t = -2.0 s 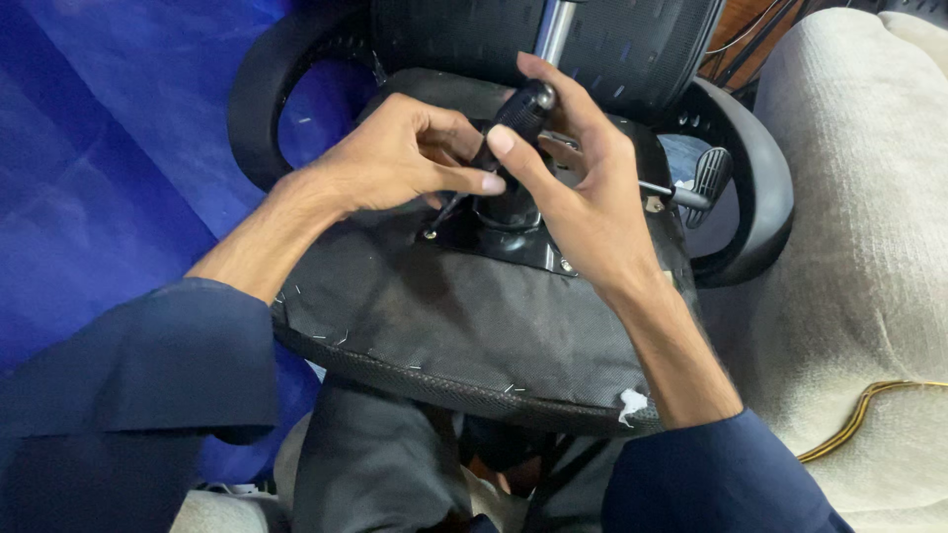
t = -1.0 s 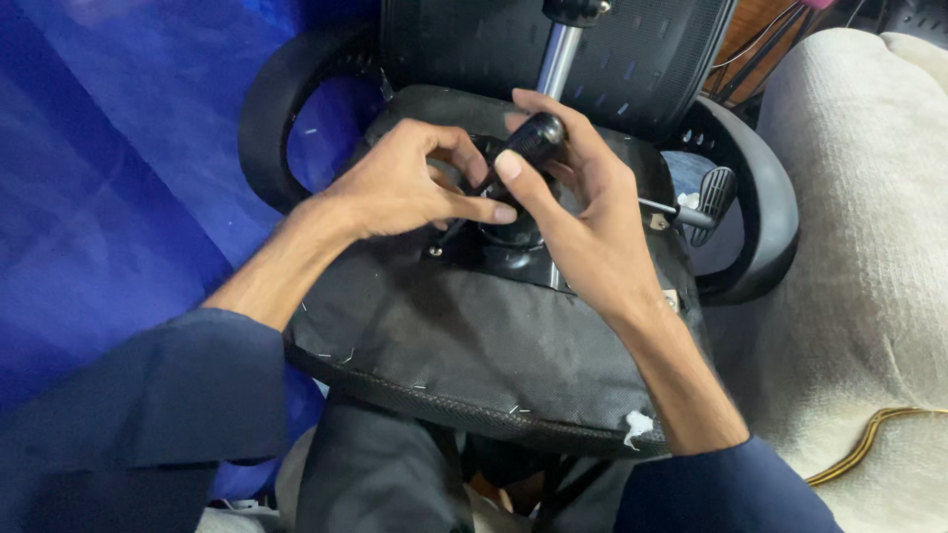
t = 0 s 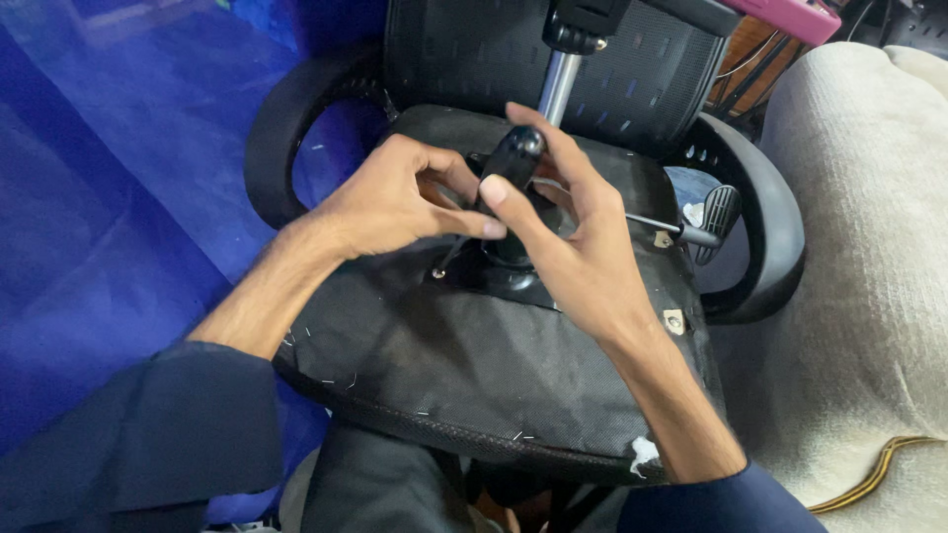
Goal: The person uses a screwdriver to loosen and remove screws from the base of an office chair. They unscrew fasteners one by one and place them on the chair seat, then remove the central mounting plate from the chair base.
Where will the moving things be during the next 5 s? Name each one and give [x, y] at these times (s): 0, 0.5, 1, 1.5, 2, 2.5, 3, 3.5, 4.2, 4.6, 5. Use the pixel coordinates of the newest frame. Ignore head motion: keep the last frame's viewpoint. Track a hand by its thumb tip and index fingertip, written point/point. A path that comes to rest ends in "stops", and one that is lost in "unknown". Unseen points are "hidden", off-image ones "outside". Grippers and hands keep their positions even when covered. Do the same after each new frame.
right hand: [489, 193]/[509, 111] [474, 194]/[497, 117] [472, 202]/[504, 119] [477, 197]/[499, 122] [479, 189]/[503, 113] [470, 201]/[494, 118] [468, 203]/[489, 126] [485, 199]/[506, 122] [506, 184]/[527, 114] [503, 187]/[530, 113] [493, 197]/[514, 122]

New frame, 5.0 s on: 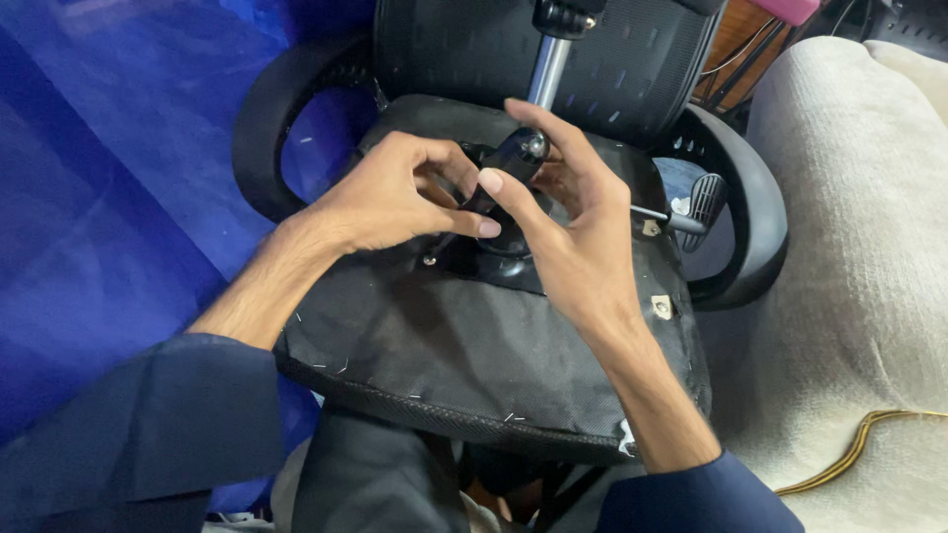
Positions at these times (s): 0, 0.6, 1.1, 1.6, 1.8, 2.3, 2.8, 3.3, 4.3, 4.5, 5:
left hand: [490, 234]/[474, 196] [487, 218]/[479, 195] [489, 227]/[480, 205] [485, 211]/[489, 197] [484, 211]/[488, 197] [491, 214]/[481, 207] [488, 223]/[476, 204] [488, 231]/[473, 207] [492, 237]/[474, 212] [495, 217]/[496, 208] [495, 215]/[496, 210]
right hand: [492, 186]/[513, 111] [504, 175]/[532, 107] [504, 175]/[524, 104] [515, 170]/[537, 109] [509, 176]/[527, 114] [493, 179]/[519, 100] [495, 183]/[516, 113] [488, 191]/[512, 115] [485, 201]/[509, 123] [503, 177]/[526, 110] [500, 181]/[526, 99]

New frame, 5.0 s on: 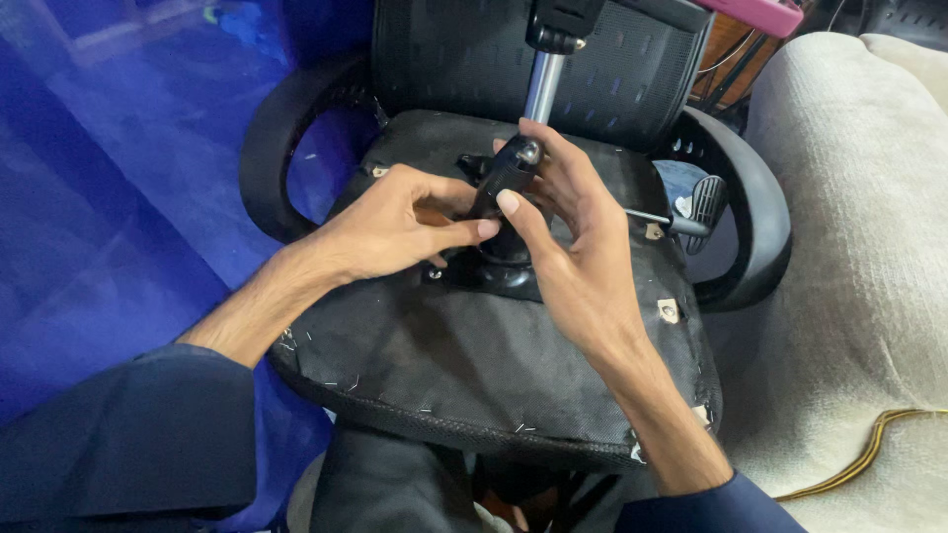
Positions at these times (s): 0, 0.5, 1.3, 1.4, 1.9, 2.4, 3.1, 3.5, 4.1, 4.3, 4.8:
left hand: [498, 230]/[498, 224] [489, 226]/[493, 215] [488, 250]/[478, 219] [492, 243]/[500, 210] [493, 231]/[496, 210] [497, 228]/[497, 214] [494, 247]/[467, 219] [486, 240]/[466, 211] [487, 237]/[494, 200] [488, 232]/[485, 217] [486, 234]/[476, 218]
right hand: [502, 199]/[525, 118] [508, 193]/[522, 123] [489, 211]/[515, 126] [498, 194]/[525, 112] [511, 188]/[527, 117] [511, 189]/[525, 115] [493, 204]/[510, 126] [491, 201]/[506, 123] [501, 199]/[532, 118] [494, 192]/[510, 119] [489, 199]/[505, 128]

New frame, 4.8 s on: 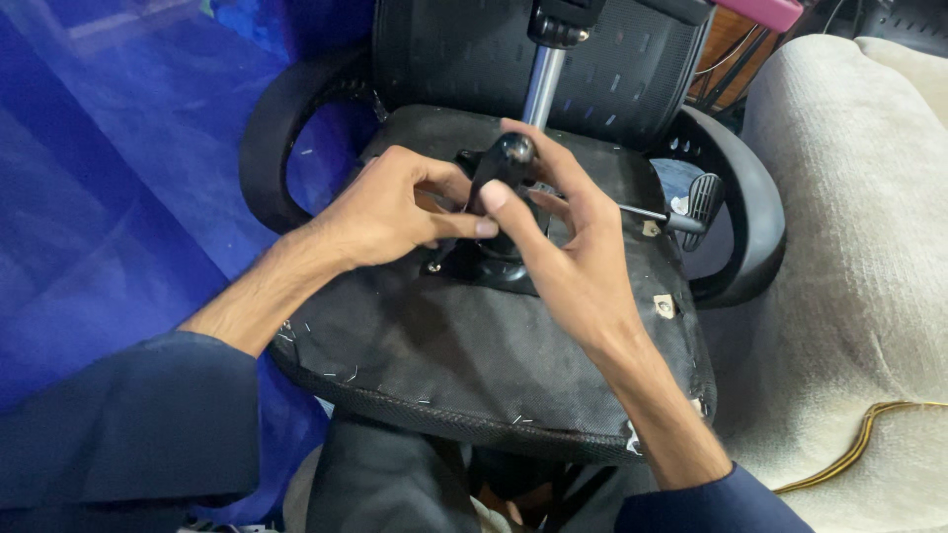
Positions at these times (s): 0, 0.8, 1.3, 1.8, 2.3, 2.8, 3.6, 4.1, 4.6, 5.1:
left hand: [488, 232]/[477, 215] [492, 230]/[493, 215] [491, 229]/[498, 205] [485, 227]/[484, 215] [489, 226]/[474, 216] [491, 233]/[471, 209] [493, 222]/[493, 215] [495, 229]/[485, 217] [489, 227]/[479, 206] [489, 234]/[469, 210]
right hand: [492, 196]/[509, 125] [505, 182]/[527, 115] [504, 186]/[519, 121] [512, 194]/[528, 125] [495, 198]/[519, 115] [488, 203]/[513, 120] [500, 192]/[519, 123] [504, 197]/[520, 128] [492, 196]/[516, 121] [487, 197]/[506, 127]

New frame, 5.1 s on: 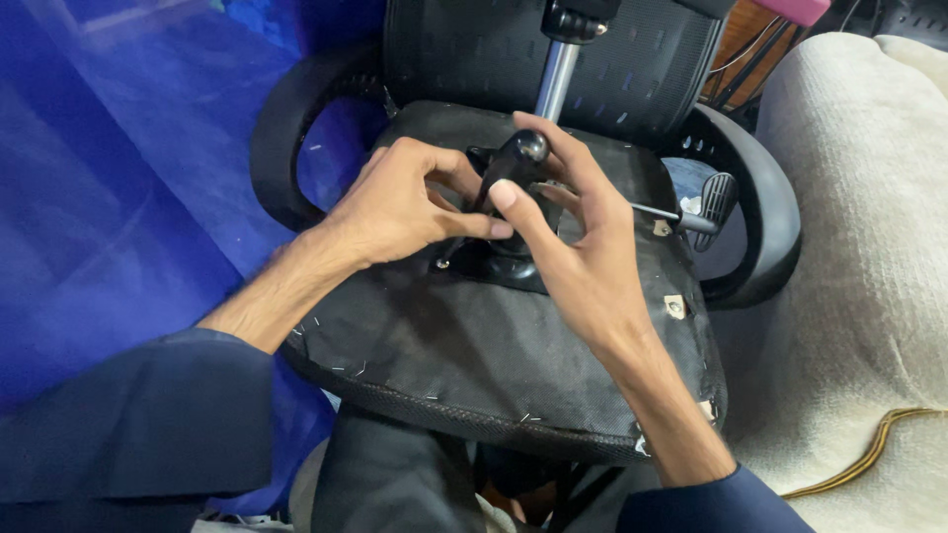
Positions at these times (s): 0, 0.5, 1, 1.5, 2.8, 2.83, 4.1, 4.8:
left hand: [500, 230]/[479, 206] [503, 237]/[480, 213] [500, 234]/[486, 208] [501, 235]/[483, 205] [513, 215]/[509, 204] [514, 220]/[504, 203] [514, 224]/[517, 198] [499, 224]/[486, 201]
right hand: [501, 192]/[522, 121] [491, 202]/[506, 128] [508, 193]/[519, 134] [509, 195]/[531, 125] [530, 180]/[542, 109] [524, 184]/[536, 113] [530, 176]/[551, 86] [522, 192]/[544, 103]

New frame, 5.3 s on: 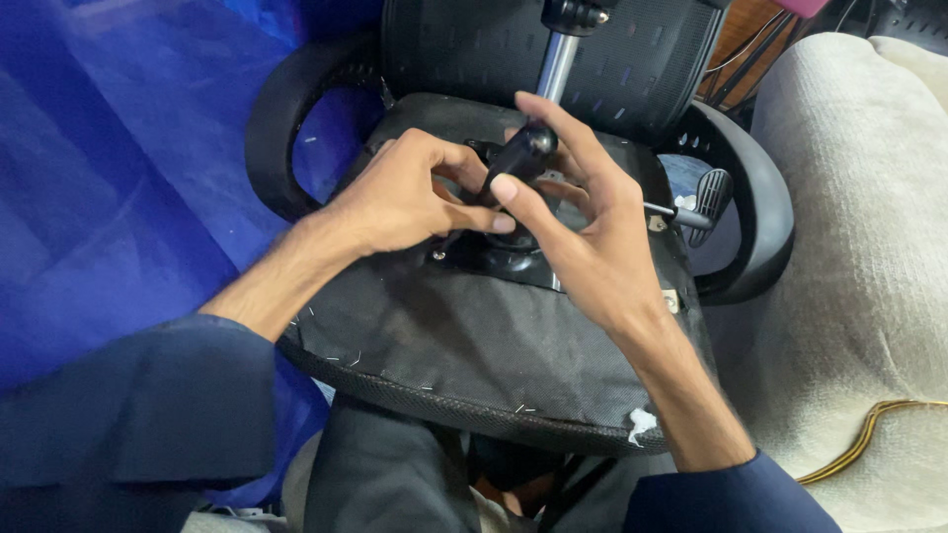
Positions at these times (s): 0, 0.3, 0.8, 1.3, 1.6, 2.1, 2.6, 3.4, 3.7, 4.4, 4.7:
left hand: [498, 226]/[479, 203] [507, 215]/[508, 200] [506, 219]/[498, 209] [506, 221]/[502, 213] [513, 229]/[494, 205] [507, 228]/[496, 193] [508, 221]/[502, 202] [500, 229]/[477, 198] [504, 217]/[498, 191] [505, 221]/[504, 196] [496, 230]/[473, 205]
right hand: [502, 190]/[526, 98] [520, 170]/[553, 92] [517, 179]/[538, 99] [519, 176]/[536, 93] [508, 188]/[532, 103] [514, 192]/[543, 104] [514, 185]/[547, 96] [507, 189]/[530, 109] [503, 188]/[536, 99] [518, 183]/[550, 103] [495, 195]/[519, 122]

